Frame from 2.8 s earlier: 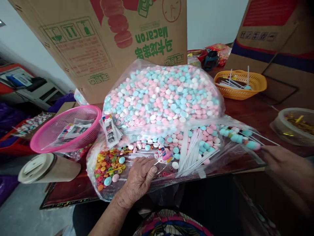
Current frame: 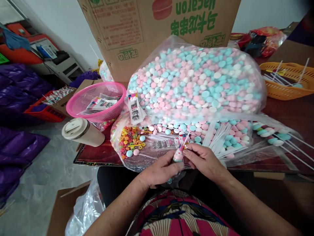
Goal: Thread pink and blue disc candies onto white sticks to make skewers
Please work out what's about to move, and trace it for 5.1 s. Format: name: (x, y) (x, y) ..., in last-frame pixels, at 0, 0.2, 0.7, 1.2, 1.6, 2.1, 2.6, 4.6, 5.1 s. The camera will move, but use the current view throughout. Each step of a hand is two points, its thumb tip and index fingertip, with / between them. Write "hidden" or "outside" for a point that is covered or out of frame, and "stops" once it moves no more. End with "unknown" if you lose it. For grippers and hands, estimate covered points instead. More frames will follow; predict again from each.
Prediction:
pastel candy skewer: (178, 158) (171, 166) (164, 177) (161, 181) (145, 190) (132, 185) (118, 180) (148, 138) (272, 153)
clear printed candy wrapper: (178, 158) (171, 166) (164, 177) (161, 182) (145, 191) (131, 187) (118, 183) (148, 136) (272, 152)
clear printed candy wrapper: (166, 144) (166, 144) (166, 144) (166, 144) (166, 144) (166, 144) (166, 144) (166, 144) (180, 141)
left hand: (183, 163)/(186, 157) (177, 158)/(181, 161) (173, 155)/(174, 164) (173, 163)/(175, 167) (161, 168)/(159, 178) (133, 171)/(136, 170) (122, 160)/(124, 162) (148, 153)/(157, 151) (184, 150)/(183, 145)
right hand: (182, 153)/(183, 159) (179, 153)/(180, 160) (179, 148)/(179, 154) (169, 152)/(172, 159) (162, 165)/(155, 164) (132, 166)/(141, 172) (142, 141)/(143, 145) (146, 155)/(153, 165) (253, 165)/(251, 162)

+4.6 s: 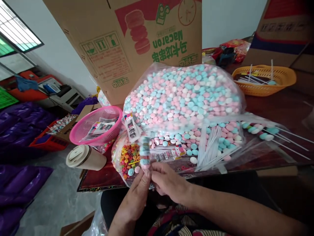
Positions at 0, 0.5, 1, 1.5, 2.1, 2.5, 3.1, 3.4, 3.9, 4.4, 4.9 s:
pastel candy skewer: (145, 154) (258, 151) hidden hidden hidden hidden hidden hidden hidden hidden hidden
clear printed candy wrapper: (145, 153) (258, 150) hidden hidden hidden hidden hidden hidden hidden hidden hidden
pastel candy skewer: (259, 132) (259, 132) (259, 132) (259, 132) (259, 132) (259, 132) (259, 132) (259, 132) (258, 127) (309, 150) (185, 134)
clear printed candy wrapper: (168, 155) (177, 152) (175, 157) (176, 155) (170, 146) (173, 146) (178, 148) (177, 151) (180, 148) (192, 155) (180, 158)
left hand: (146, 169)/(155, 166) (182, 161)/(181, 155) (177, 155)/(173, 147) (171, 155)/(175, 155) (168, 147)/(167, 146) (172, 151)/(170, 153) (176, 154)/(172, 159) (179, 153)/(176, 151) (181, 150)/(181, 158) (185, 156)/(184, 161) (175, 161)/(176, 164)
right hand: (144, 171)/(151, 180) (246, 166)/(244, 163) unknown

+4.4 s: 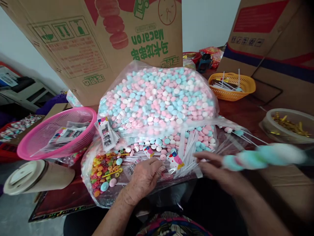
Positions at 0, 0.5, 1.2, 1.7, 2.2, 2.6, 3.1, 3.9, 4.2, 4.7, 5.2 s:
pastel candy skewer: (265, 157) (163, 143) (182, 150) (177, 167) (174, 166) (171, 165) (171, 173) (170, 174) (167, 173) (164, 168) (167, 169)
clear printed candy wrapper: (171, 164) (157, 169) (147, 165) (156, 174) (159, 170) (157, 165) (158, 174) (163, 176) (158, 174) (154, 167) (159, 171)
left hand: (162, 167)/(161, 172) (152, 173)/(153, 176) (136, 175)/(143, 169) (143, 176)/(149, 171) (148, 170)/(148, 177) (149, 167)/(149, 167) (169, 188)/(170, 169) (169, 193)/(171, 165) (158, 185)/(160, 174) (155, 171)/(145, 165) (164, 178)/(157, 170)
right hand: (203, 167)/(197, 161) (159, 157)/(165, 166) (198, 157)/(194, 160) (201, 160)/(190, 163) unknown

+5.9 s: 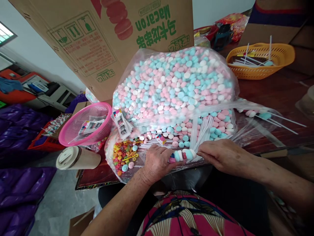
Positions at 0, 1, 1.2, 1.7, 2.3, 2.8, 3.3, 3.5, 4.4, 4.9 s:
pastel candy skewer: (181, 155) (180, 163) (182, 159) (184, 163) (180, 159) (177, 165) (179, 159) (174, 164) (179, 158) (177, 164)
clear printed candy wrapper: (172, 158) (174, 164) (174, 159) (170, 159) (166, 159) (167, 164) (173, 160) (163, 165) (168, 159) (169, 163)
left hand: (181, 162)/(173, 154) (181, 180)/(185, 165) (176, 165)/(180, 150) (184, 167)/(179, 164) (169, 168)/(172, 156) (175, 180)/(179, 170) (175, 167)/(175, 156) (168, 186)/(179, 168) (170, 165)/(167, 158) (185, 170)/(180, 159)
right hand: (200, 153)/(205, 158) (200, 159)/(199, 163) (202, 157)/(206, 162) (199, 164)/(198, 167) (202, 159)/(203, 163) (199, 167)/(197, 168) (194, 160)/(196, 166) (197, 161)/(198, 165) (201, 155)/(201, 160) (185, 161)/(187, 165)

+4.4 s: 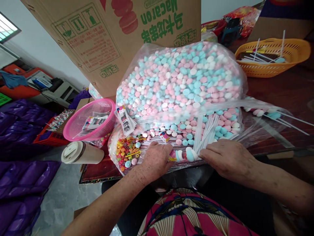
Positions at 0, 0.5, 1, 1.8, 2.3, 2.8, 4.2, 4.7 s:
pastel candy skewer: (184, 155) (181, 161) (171, 167) (160, 167) (154, 187) (150, 200) (150, 184) (153, 192)
clear printed candy wrapper: (172, 156) (173, 161) (174, 166) (163, 166) (154, 187) (150, 200) (150, 184) (153, 192)
left hand: (174, 162)/(171, 155) (189, 168)/(184, 157) unknown
right hand: (207, 153)/(206, 159) (189, 159)/(191, 163) (190, 158)/(186, 163) (173, 153)/(177, 159) (158, 167)/(163, 174) (164, 175)/(160, 176) (154, 161)/(144, 146) (156, 174)/(158, 182)

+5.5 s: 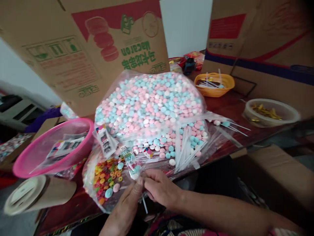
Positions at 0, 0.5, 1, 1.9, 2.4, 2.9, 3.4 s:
pastel candy skewer: (132, 164) (221, 148) hidden hidden hidden hidden hidden
clear printed candy wrapper: (130, 162) (221, 147) hidden hidden hidden hidden hidden
mostly pink candy skewer: (216, 123) (216, 123) (216, 123) (216, 123) (220, 121) (205, 140) (182, 171)
clear printed candy wrapper: (143, 156) (143, 156) (141, 156) (177, 166) (172, 159) (156, 166) (151, 177)
left hand: (142, 178)/(150, 178) (163, 171)/(163, 178) (148, 156)/(146, 159) (172, 173)/(171, 175) (161, 167)/(165, 164) (151, 172)/(158, 167) (149, 176)/(157, 173)
right hand: (141, 178)/(146, 185) (216, 159)/(215, 155) (220, 157)/(217, 152) (171, 163)/(180, 175) (223, 118)/(227, 124) unknown

